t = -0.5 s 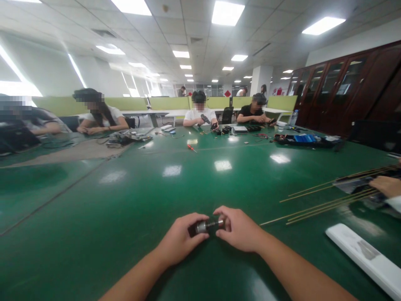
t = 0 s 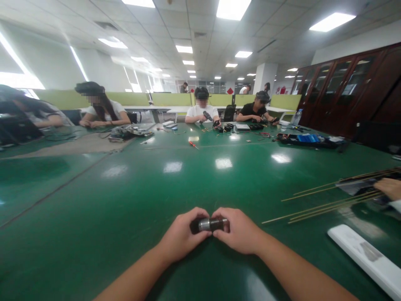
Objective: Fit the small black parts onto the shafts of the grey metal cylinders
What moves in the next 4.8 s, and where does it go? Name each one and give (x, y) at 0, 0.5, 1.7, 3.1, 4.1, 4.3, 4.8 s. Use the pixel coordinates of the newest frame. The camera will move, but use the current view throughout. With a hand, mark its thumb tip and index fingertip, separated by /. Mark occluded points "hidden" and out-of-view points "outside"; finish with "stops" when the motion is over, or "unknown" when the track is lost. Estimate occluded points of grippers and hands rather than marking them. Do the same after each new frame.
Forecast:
right hand: (218, 234)/(212, 224) (217, 228)/(214, 227) (217, 229)/(214, 228) (218, 227)/(218, 228) stops

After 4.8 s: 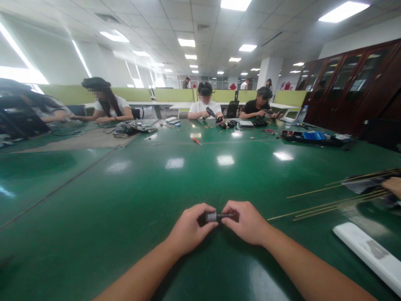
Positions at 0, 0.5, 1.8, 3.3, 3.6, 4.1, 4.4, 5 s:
small black coil spring: (228, 216) (229, 215) (229, 214) (230, 211) (230, 210) (230, 209) stops
left hand: (215, 223)/(216, 214) (214, 223)/(216, 214) (215, 221)/(215, 213) (212, 217)/(213, 207) stops
right hand: (225, 221)/(223, 219) (225, 220)/(224, 219) (225, 220)/(224, 218) (226, 215)/(225, 215) (226, 215)/(225, 214) stops

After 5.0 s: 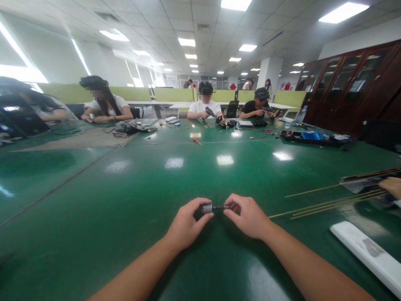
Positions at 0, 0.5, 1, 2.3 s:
grey metal cylinder with shaft: (206, 208) (206, 208) (205, 208) (198, 201)
left hand: (211, 214)/(212, 204) (210, 214)/(211, 203) (210, 213)/(210, 203) (204, 204)/(202, 197)

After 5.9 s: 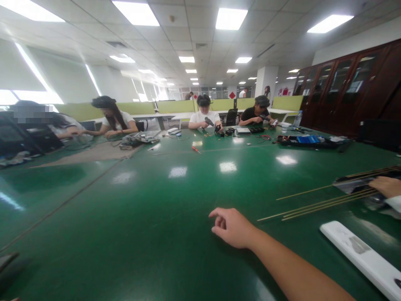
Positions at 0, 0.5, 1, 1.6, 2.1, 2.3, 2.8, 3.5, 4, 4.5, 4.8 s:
grey metal cylinder with shaft: hidden hidden (136, 222) (202, 221) stops
small black coil spring: hidden hidden (131, 218) (214, 218) (217, 220) stops
right hand: (214, 231)/(208, 220) (214, 232)/(208, 221) (216, 227)/(210, 215) (214, 229)/(209, 208) (216, 228)/(212, 220) (216, 227)/(212, 220) (215, 225)/(212, 221) stops

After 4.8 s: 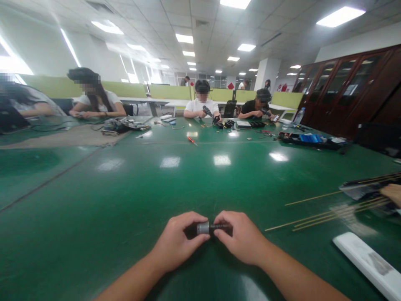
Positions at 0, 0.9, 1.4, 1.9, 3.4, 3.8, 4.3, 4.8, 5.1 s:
grey metal cylinder with shaft: (202, 228) (201, 226) (201, 224) (201, 223) (199, 220) stops
small black coil spring: (221, 227) (221, 224) (222, 222) (223, 221) (226, 219) (227, 219) (228, 218) stops
left hand: (207, 235)/(208, 224) (206, 232)/(207, 222) (205, 229)/(206, 219) (205, 229)/(206, 218) (204, 225)/(204, 215) stops
right hand: (217, 232)/(215, 230) (219, 229)/(216, 228) (220, 227)/(217, 226) (219, 227)/(217, 226) (222, 222)/(220, 222) (222, 221)/(221, 222) stops

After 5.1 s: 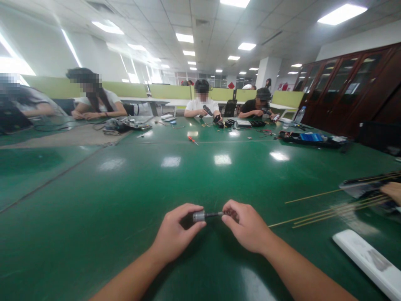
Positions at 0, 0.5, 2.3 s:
small black coil spring: (231, 214) (230, 213) (216, 231)
left hand: (203, 222)/(203, 211) (201, 218)/(201, 208) (187, 265)/(177, 230)
right hand: (225, 217)/(223, 218) (225, 217)/(223, 218) (211, 239)/(208, 233)

